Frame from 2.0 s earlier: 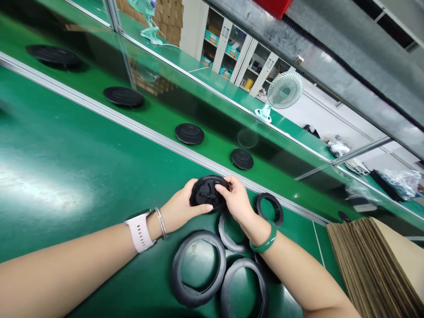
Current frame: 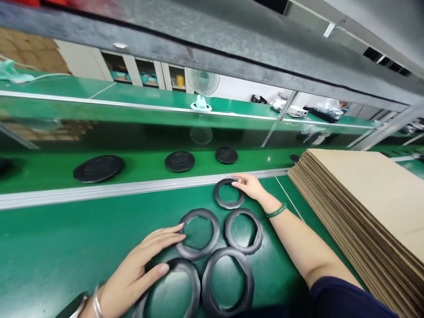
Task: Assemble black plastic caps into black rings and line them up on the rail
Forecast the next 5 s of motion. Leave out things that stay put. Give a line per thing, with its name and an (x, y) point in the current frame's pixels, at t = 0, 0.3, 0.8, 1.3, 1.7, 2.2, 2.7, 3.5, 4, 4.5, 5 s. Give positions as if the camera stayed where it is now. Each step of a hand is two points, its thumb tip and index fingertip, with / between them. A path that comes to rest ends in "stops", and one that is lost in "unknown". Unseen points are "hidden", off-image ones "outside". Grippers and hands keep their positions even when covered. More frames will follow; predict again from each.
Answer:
black plastic ring: (229, 193) (220, 196) (212, 200) (203, 185) (212, 188) (207, 192) (203, 186) stops
black plastic cap: (295, 158) (295, 158) (295, 158) (292, 156) (264, 156) (260, 160) (216, 171) (206, 186) stops
left hand: (169, 264)/(182, 237) (209, 218)/(213, 200) (211, 210)/(210, 207) (186, 181)/(192, 183) (197, 192)/(199, 186) (203, 203)/(203, 200) (204, 202)/(197, 194) (205, 203)/(198, 186) stops
right hand: (232, 183)/(231, 178) (233, 184)/(225, 180) (268, 160)/(272, 154) (273, 155)/(278, 153) (268, 157)/(263, 152) (259, 157)/(261, 159) (216, 171)/(214, 171) (205, 189)/(204, 188) (205, 189)/(204, 188) (204, 190)/(204, 189) (206, 189)/(200, 180)

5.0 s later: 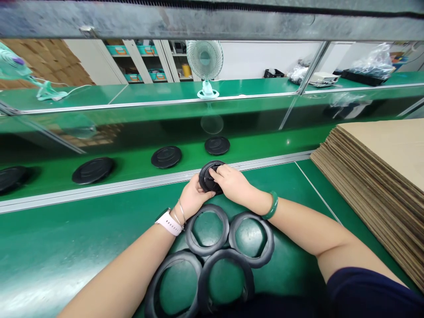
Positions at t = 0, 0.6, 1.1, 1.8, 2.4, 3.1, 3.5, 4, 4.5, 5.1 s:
black plastic ring: (214, 178) (220, 177) (215, 182) (216, 182) (216, 182) (221, 181) (245, 145) (246, 148) stops
black plastic cap: (214, 178) (220, 177) (215, 181) (216, 181) (216, 181) (221, 180) (245, 144) (246, 147) stops
black plastic ring: (207, 230) (207, 230) (207, 230) (207, 230) (207, 230) (207, 230) (207, 230) (215, 210) (214, 198) (215, 184)
left hand: (216, 193)/(208, 175) (217, 193)/(208, 175) (213, 185)/(208, 173) (212, 183)/(208, 174) (212, 182)/(208, 175) (211, 181)/(206, 175) (214, 186)/(209, 181) (214, 195)/(213, 189) (211, 189)/(210, 182) (213, 189)/(216, 190)
right hand: (216, 179)/(210, 171) (222, 167)/(222, 157) (217, 173)/(221, 170) (217, 173)/(220, 170) (213, 183)/(216, 170) (213, 183)/(216, 172) (244, 151)/(246, 142) (228, 177)/(220, 172) (233, 166)/(228, 164) (246, 157)/(241, 153)

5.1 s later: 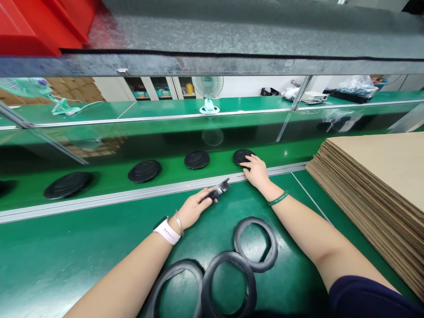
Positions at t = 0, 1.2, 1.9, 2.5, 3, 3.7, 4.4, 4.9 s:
black plastic ring: (216, 192) (214, 190) (216, 182) (216, 186) (216, 197) (218, 187) (220, 197) (219, 196)
left hand: (214, 198)/(217, 199) (203, 185)/(209, 191) (214, 198)/(213, 192) (214, 202)/(214, 196) (206, 189)/(213, 191) (209, 194)/(209, 185) (215, 209)/(214, 206) (215, 210)/(212, 206)
right hand: (245, 168)/(240, 164) (228, 177)/(226, 168) (224, 186)/(224, 179) (230, 196)/(224, 184) (224, 187)/(218, 174) (228, 180)/(228, 184) (228, 177)/(228, 178) (280, 152)/(285, 147)

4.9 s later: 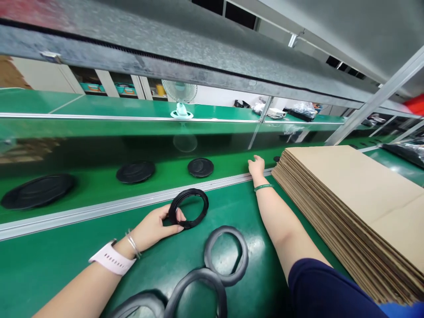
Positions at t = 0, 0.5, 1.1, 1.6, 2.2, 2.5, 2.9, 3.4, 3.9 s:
black plastic cap: (277, 159) (277, 159) (277, 159) (260, 158) (248, 158) (244, 161) (236, 161) (168, 206) (184, 201)
left hand: (183, 226)/(181, 221) (183, 224)/(180, 220) (184, 224)/(181, 218) (185, 223)/(181, 218) (185, 224)/(181, 220) (186, 222)/(182, 214) (186, 220)/(181, 214) (186, 220)/(182, 199) (189, 218)/(183, 199)
right hand: (251, 160)/(255, 156) (263, 158)/(268, 158) (265, 158)/(272, 158) (263, 156)/(264, 157) (251, 158)/(246, 156) (246, 160)/(247, 158) (241, 159)/(243, 160) (185, 208)/(184, 206) (186, 204)/(186, 203)

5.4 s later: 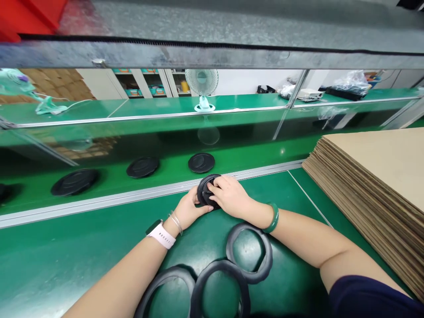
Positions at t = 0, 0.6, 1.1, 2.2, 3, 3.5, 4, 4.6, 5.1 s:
black plastic ring: (211, 192) (212, 197) (209, 198) (205, 199) (240, 162) (229, 161) stops
black plastic cap: (211, 191) (212, 197) (209, 198) (205, 199) (240, 161) (229, 160) stops
black plastic ring: (249, 253) (249, 253) (249, 253) (249, 253) (249, 253) (249, 253) (221, 199) (218, 198) (215, 216)
left hand: (214, 208)/(207, 188) (210, 201)/(207, 185) (210, 200)/(206, 185) (210, 197)/(206, 187) (209, 194)/(207, 192) (221, 222)/(229, 223) (212, 203)/(211, 204) (206, 195)/(213, 199) (209, 204)/(216, 212)
right hand: (211, 195)/(208, 187) (214, 188)/(215, 182) (213, 190)/(217, 185) (213, 198)/(213, 185) (240, 164)/(240, 155) (229, 177)/(226, 177) (232, 173)/(229, 174) stops

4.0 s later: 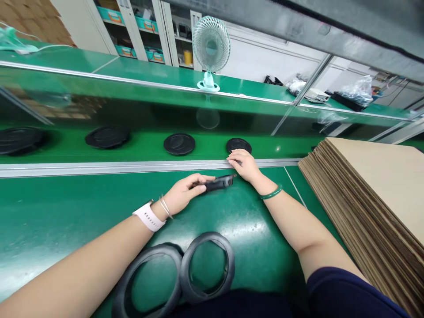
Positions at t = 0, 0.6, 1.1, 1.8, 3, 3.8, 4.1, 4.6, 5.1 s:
black plastic ring: (216, 184) (213, 182) (208, 199) (208, 189) (212, 189) (212, 187) (212, 187) (213, 187) (211, 180)
black plastic cap: (315, 149) (315, 149) (315, 149) (315, 149) (315, 149) (308, 147) (274, 141) (262, 142) (261, 145)
left hand: (207, 186)/(205, 187) (202, 177)/(207, 182) (204, 187)/(209, 196) (208, 208)/(209, 203) (208, 207)/(211, 198) (208, 207)/(211, 198) (209, 205)/(211, 193) (207, 204)/(209, 190) (207, 196)/(206, 193)
right hand: (230, 160)/(227, 160) (234, 160)/(230, 159) (231, 160)/(228, 161) (231, 160)/(228, 160) (255, 148)/(252, 145) (288, 144)/(293, 145) (276, 145)/(272, 141) (267, 145)/(259, 143) (262, 145)/(263, 145)

